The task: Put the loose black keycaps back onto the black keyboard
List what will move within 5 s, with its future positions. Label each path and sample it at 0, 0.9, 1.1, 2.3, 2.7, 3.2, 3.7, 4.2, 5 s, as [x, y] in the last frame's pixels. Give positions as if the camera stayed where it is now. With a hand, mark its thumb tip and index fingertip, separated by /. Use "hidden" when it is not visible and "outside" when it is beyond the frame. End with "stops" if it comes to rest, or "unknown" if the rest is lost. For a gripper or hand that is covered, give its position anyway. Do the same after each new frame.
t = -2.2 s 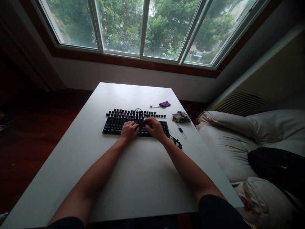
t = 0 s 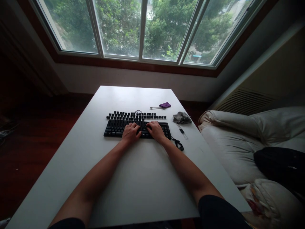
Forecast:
black keycap: hidden hidden hidden hidden hidden [143, 117] [140, 117] [139, 129] [138, 130]
left hand: [141, 131]/[140, 128] [141, 132]/[141, 129] [141, 132]/[141, 128] [142, 134]/[143, 128] [135, 136]/[137, 130] [134, 136]/[136, 131] [133, 136]/[136, 131] [134, 135]/[137, 131] [135, 135]/[138, 131]
right hand: [148, 128]/[146, 126] [150, 122]/[149, 125] [152, 123]/[150, 125] [151, 128]/[149, 128] [151, 125]/[149, 125] [144, 120]/[144, 118] [142, 119]/[141, 116] [141, 133]/[140, 131] [139, 132]/[138, 129]

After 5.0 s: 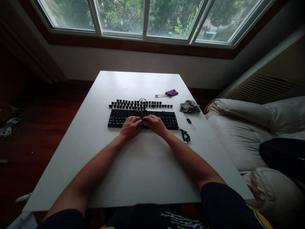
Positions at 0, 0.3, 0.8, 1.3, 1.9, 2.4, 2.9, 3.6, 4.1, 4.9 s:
right hand: [144, 123]/[143, 120] [145, 122]/[143, 119] [148, 119]/[146, 116] [150, 116]/[149, 115] [148, 117]/[147, 116] [148, 118]/[148, 117] [150, 112]/[150, 113] [145, 105]/[147, 109] [146, 109]/[144, 107] [147, 114]/[145, 113]

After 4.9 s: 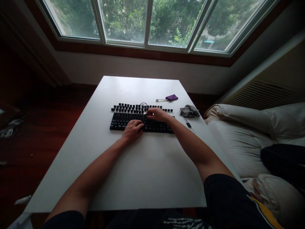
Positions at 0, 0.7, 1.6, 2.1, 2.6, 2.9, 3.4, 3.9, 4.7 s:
black keycap: hidden hidden hidden hidden hidden [143, 112] [141, 110] [143, 116] [142, 119]
right hand: [149, 118]/[147, 116] [147, 121]/[148, 120] [149, 111]/[150, 116] [144, 114]/[146, 117] [143, 113]/[144, 117] [145, 113]/[144, 111] [143, 113]/[141, 112] [145, 118]/[143, 116] [144, 121]/[143, 120]

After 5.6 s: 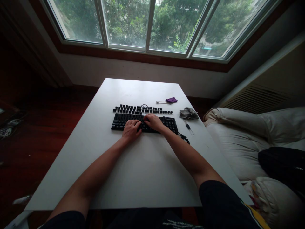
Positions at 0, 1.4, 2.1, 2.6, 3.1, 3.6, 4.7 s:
black keycap: hidden [142, 112] [142, 112] [141, 111] [141, 112] [141, 115] [142, 118]
left hand: [140, 129]/[142, 123] [140, 130]/[142, 123] [130, 119]/[130, 117] [115, 116]/[116, 114] stops
right hand: [145, 121]/[145, 120] [147, 117]/[147, 117] [142, 111]/[144, 114] [142, 114]/[141, 112] [142, 115]/[141, 113] [143, 120]/[142, 118] [142, 121]/[143, 120]

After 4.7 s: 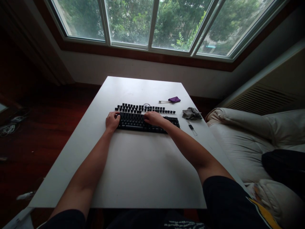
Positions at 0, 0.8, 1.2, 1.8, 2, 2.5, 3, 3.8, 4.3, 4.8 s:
black keycap: hidden hidden hidden hidden hidden [149, 109] [146, 114] [143, 117] stops
right hand: [145, 120]/[146, 120] [145, 121]/[146, 120] [147, 109]/[149, 113] [141, 114]/[144, 118] [145, 110]/[147, 114] [149, 107]/[150, 111] [147, 117]/[145, 116] [146, 121]/[142, 118] [146, 120]/[144, 118] [145, 121]/[144, 119]

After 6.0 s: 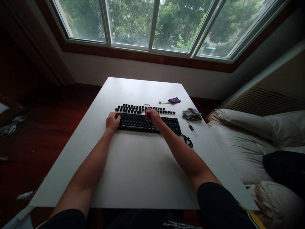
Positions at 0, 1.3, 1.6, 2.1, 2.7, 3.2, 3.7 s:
right hand: [147, 111]/[148, 115] [146, 123]/[144, 120] [144, 122]/[144, 121] stops

